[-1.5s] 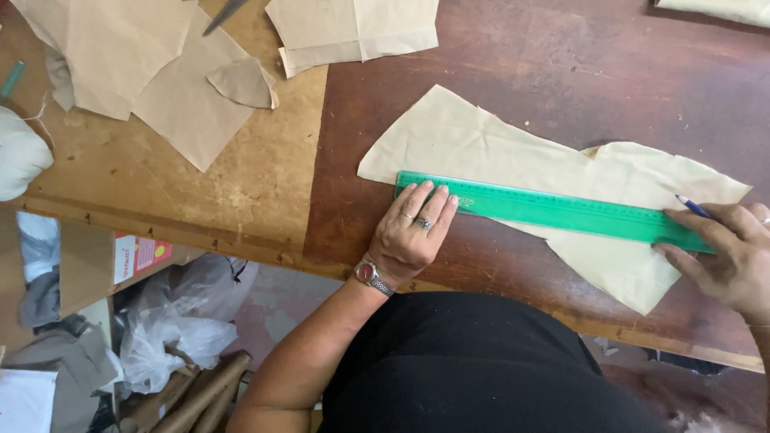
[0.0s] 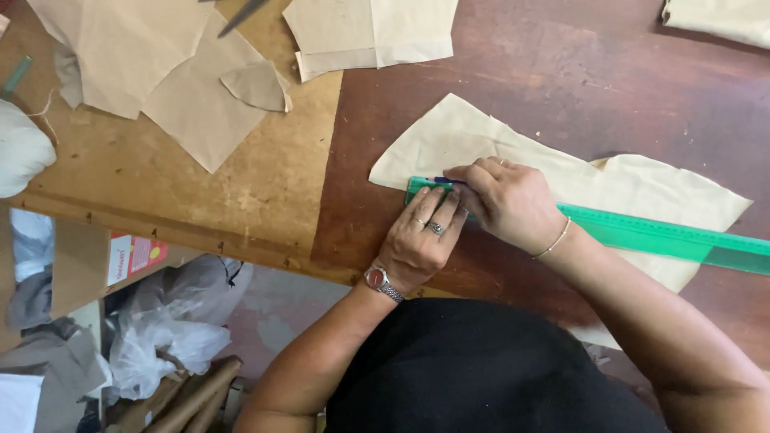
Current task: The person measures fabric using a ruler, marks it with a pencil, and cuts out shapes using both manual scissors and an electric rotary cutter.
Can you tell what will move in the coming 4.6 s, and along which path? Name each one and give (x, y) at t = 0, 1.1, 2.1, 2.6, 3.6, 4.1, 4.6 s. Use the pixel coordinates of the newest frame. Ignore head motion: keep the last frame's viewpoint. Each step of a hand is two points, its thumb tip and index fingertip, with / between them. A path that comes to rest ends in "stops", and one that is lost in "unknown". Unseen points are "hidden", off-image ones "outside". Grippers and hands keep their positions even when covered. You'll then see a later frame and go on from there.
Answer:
green ruler: (596, 227) (599, 247) (682, 97) (702, 116) stops
short blue pencil: (448, 180) (725, 234) (683, 40) (653, 50) stops
red and black scissors: (244, 14) (244, 14) (244, 14) outside outside outside (626, 412)
long beige fabric piece: (571, 192) (571, 192) (554, 207) (524, 203) (581, 272) (541, 233) (543, 230)
left hand: (458, 218)/(464, 206) (475, 252)/(486, 246) (411, 189)/(390, 158) outside outside (568, 273)/(570, 287) (591, 283)/(585, 298)
right hand: (453, 185)/(452, 176) (651, 298)/(689, 236) (681, 86)/(665, 65) (579, 233)/(579, 214) outside/(558, 407) outside/(584, 422) outside/(579, 404)

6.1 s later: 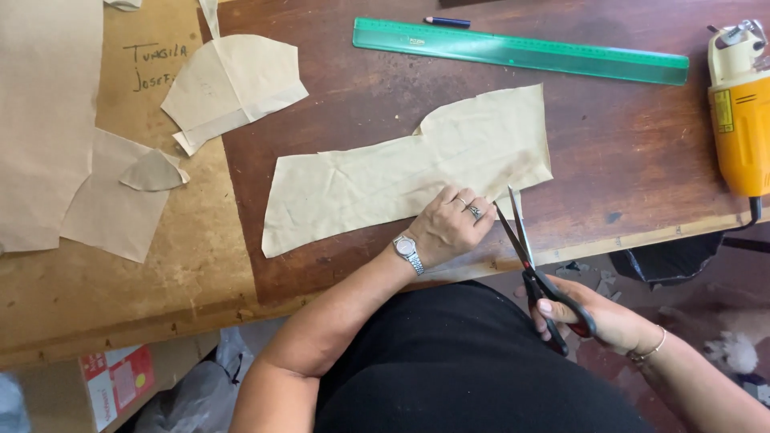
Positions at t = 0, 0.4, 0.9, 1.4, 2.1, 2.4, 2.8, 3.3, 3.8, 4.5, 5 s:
red and black scissors: (532, 273) (536, 277) (516, 252) (510, 250) (626, 213) (462, 42) (359, 16) stops
yellow electric rotary cutter: (742, 118) (742, 118) (742, 118) (742, 118) (742, 118) (742, 118) (742, 118) (745, 96) (691, 183) (610, 314) (595, 266)
long beige fabric piece: (415, 171) (412, 169) (412, 167) (411, 168) (409, 167) (420, 186) (404, 177) (444, 178) (444, 178) (473, 160) (462, 160)
left hand: (474, 197)/(482, 208) (468, 186)/(468, 205) (485, 205)/(482, 208) (480, 201)/(473, 208) (473, 231)/(469, 156) (480, 277)/(511, 221) (440, 229)/(435, 166) (504, 250)/(520, 184) (500, 234)/(504, 214) (517, 182)/(522, 194) (506, 184)/(512, 196)
right hand: (536, 303)/(520, 304) (546, 313)/(549, 327) (512, 280)/(518, 289) (501, 280)/(508, 286) (637, 272)/(620, 219) (500, 86)/(483, 36) (544, 39)/outside (697, 124)/outside unknown

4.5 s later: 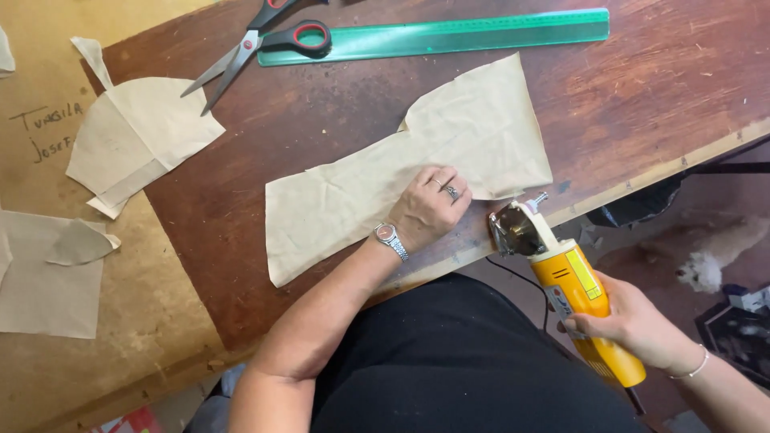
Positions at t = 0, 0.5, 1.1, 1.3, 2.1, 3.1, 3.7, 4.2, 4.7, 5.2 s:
yellow electric rotary cutter: (571, 289) (550, 245) (529, 206) (525, 200) (511, 178) (526, 236) (519, 235) (497, 229) (474, 227) (459, 227)
long beige fabric piece: (407, 166) (397, 167) (392, 171) (391, 171) (384, 174) (299, 239) (283, 252) (272, 256) stops
left hand: (453, 181)/(461, 192) (443, 184)/(453, 195) (437, 187)/(447, 201) (439, 187)/(447, 202) (438, 191)/(441, 208) (289, 271)/(225, 239) (375, 293)/(380, 267) (377, 293)/(373, 279) (367, 289)/(374, 280) (359, 290)/(369, 282)
right hand: (570, 324)/(561, 295) (537, 283)/(547, 256) (521, 244)/(532, 217) (517, 239)/(527, 209) (505, 218)/(516, 192) (542, 270)/(516, 251) (541, 275)/(538, 247) (519, 268)/(510, 228) (496, 265)/(485, 225) (481, 264)/(472, 226)

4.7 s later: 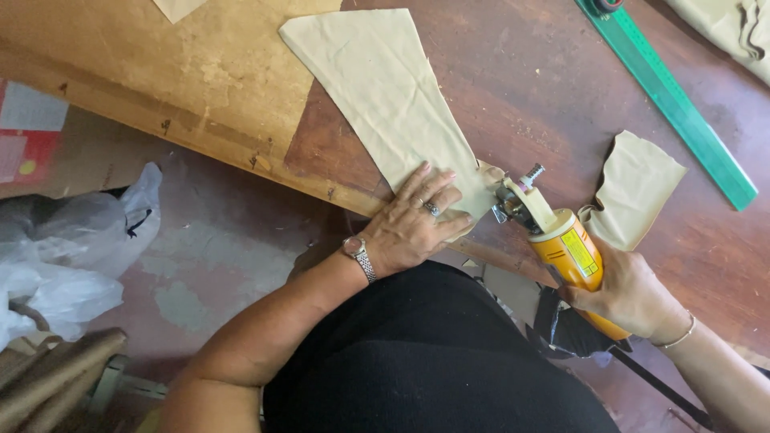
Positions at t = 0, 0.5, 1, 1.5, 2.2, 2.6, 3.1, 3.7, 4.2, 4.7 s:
yellow electric rotary cutter: (565, 249) (559, 239) (549, 223) (534, 200) (506, 164) (484, 138) (443, 83) (523, 35) (628, 252) (553, 284)
long beige fabric piece: (391, 118) (389, 115) (392, 115) (395, 115) (400, 111) (399, 113) (400, 120) (412, 123) (390, 137) (390, 135)
tapered beige fabric scrap: hidden hidden hidden hidden hidden hidden hidden hidden (546, 69) (567, 87)
left hand: (454, 220)/(474, 217) (450, 214)/(471, 216) (448, 217)/(470, 217) (446, 222)/(468, 221) (443, 228)/(469, 222) (445, 226)/(467, 222) (461, 231)/(455, 218) (422, 170)/(441, 132) (555, 159)/(585, 98) (464, 164)/(425, 75)
right hand: (558, 291)/(567, 255) (551, 280)/(562, 247) (539, 264)/(552, 235) (528, 243)/(543, 217) (500, 204)/(513, 176) (479, 180)/(489, 151) (427, 131)/(454, 105) (509, 100)/(493, 72) (609, 296)/(577, 257) (544, 323)/(531, 288)

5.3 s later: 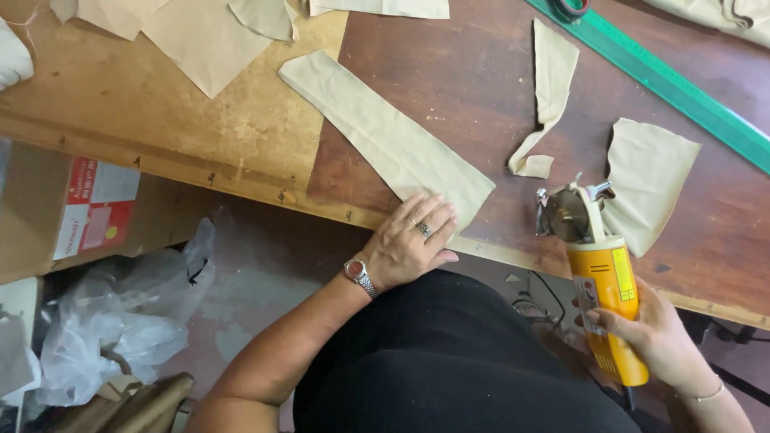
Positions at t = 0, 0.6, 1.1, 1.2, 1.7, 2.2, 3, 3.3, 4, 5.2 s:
yellow electric rotary cutter: (602, 281) (573, 282) (571, 275) (568, 268) (562, 249) (551, 239) (521, 214) (507, 205) (478, 178) (409, 129)
long beige fabric piece: (387, 141) (389, 137) (387, 138) (385, 136) (384, 131) (376, 133) (365, 131) (360, 131) (363, 133) (366, 150)
left hand: (463, 255)/(456, 219) (456, 226)/(457, 217) (449, 209)/(449, 218) (449, 210)/(450, 217) (444, 207)/(453, 213) (445, 210)/(451, 215) (443, 216)/(451, 217) (443, 217)/(448, 218) (443, 223)/(451, 223) (450, 229)/(445, 225)
right hand: (591, 315)/(590, 293) (568, 322)/(567, 296) (568, 318)/(573, 278) (565, 310)/(571, 276) (562, 291)/(573, 265) (551, 281)/(557, 248) (519, 255)/(531, 226) (505, 241)/(506, 200) (475, 213)/(485, 185) (400, 173)/(417, 137)

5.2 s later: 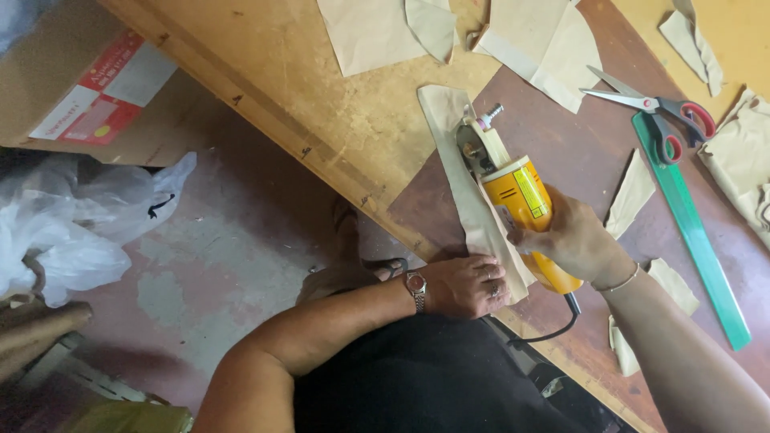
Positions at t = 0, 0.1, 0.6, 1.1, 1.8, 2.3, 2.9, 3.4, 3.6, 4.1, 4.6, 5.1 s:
yellow electric rotary cutter: (519, 198) (512, 188) (517, 142) (638, 292) (655, 413) (570, 391) (464, 336) (458, 320) (459, 311) (466, 292) (504, 277) (673, 412)
long beige fabric piece: (472, 198) (470, 198) (509, 208) (509, 208) (574, 265) (555, 263) (527, 229) (525, 224) (526, 223) (531, 223) (554, 233) (565, 249)
beige fabric strip with flared end: hidden hidden (466, 210) (347, 107) stops
left hand: (506, 299)/(500, 292) (502, 302)/(501, 294) (494, 303)/(498, 299) (447, 136)/(455, 100) (515, 229)/(548, 216) (451, 216)/(453, 221) (443, 196)/(442, 203) (437, 197)/(440, 206) (442, 201)/(442, 206) (441, 205)/(437, 211) (439, 198)/(444, 201) (535, 243)/(538, 251)
right hand: (498, 235)/(514, 206) (492, 224)/(510, 197) (514, 185)/(505, 161) (636, 328)/(603, 294) outside/(613, 408) (561, 424)/(550, 391) (439, 361)/(454, 344) (429, 340)/(448, 327) (430, 334)/(450, 322) (428, 313)/(454, 304) (477, 302)/(478, 282) (647, 432)/(631, 401)

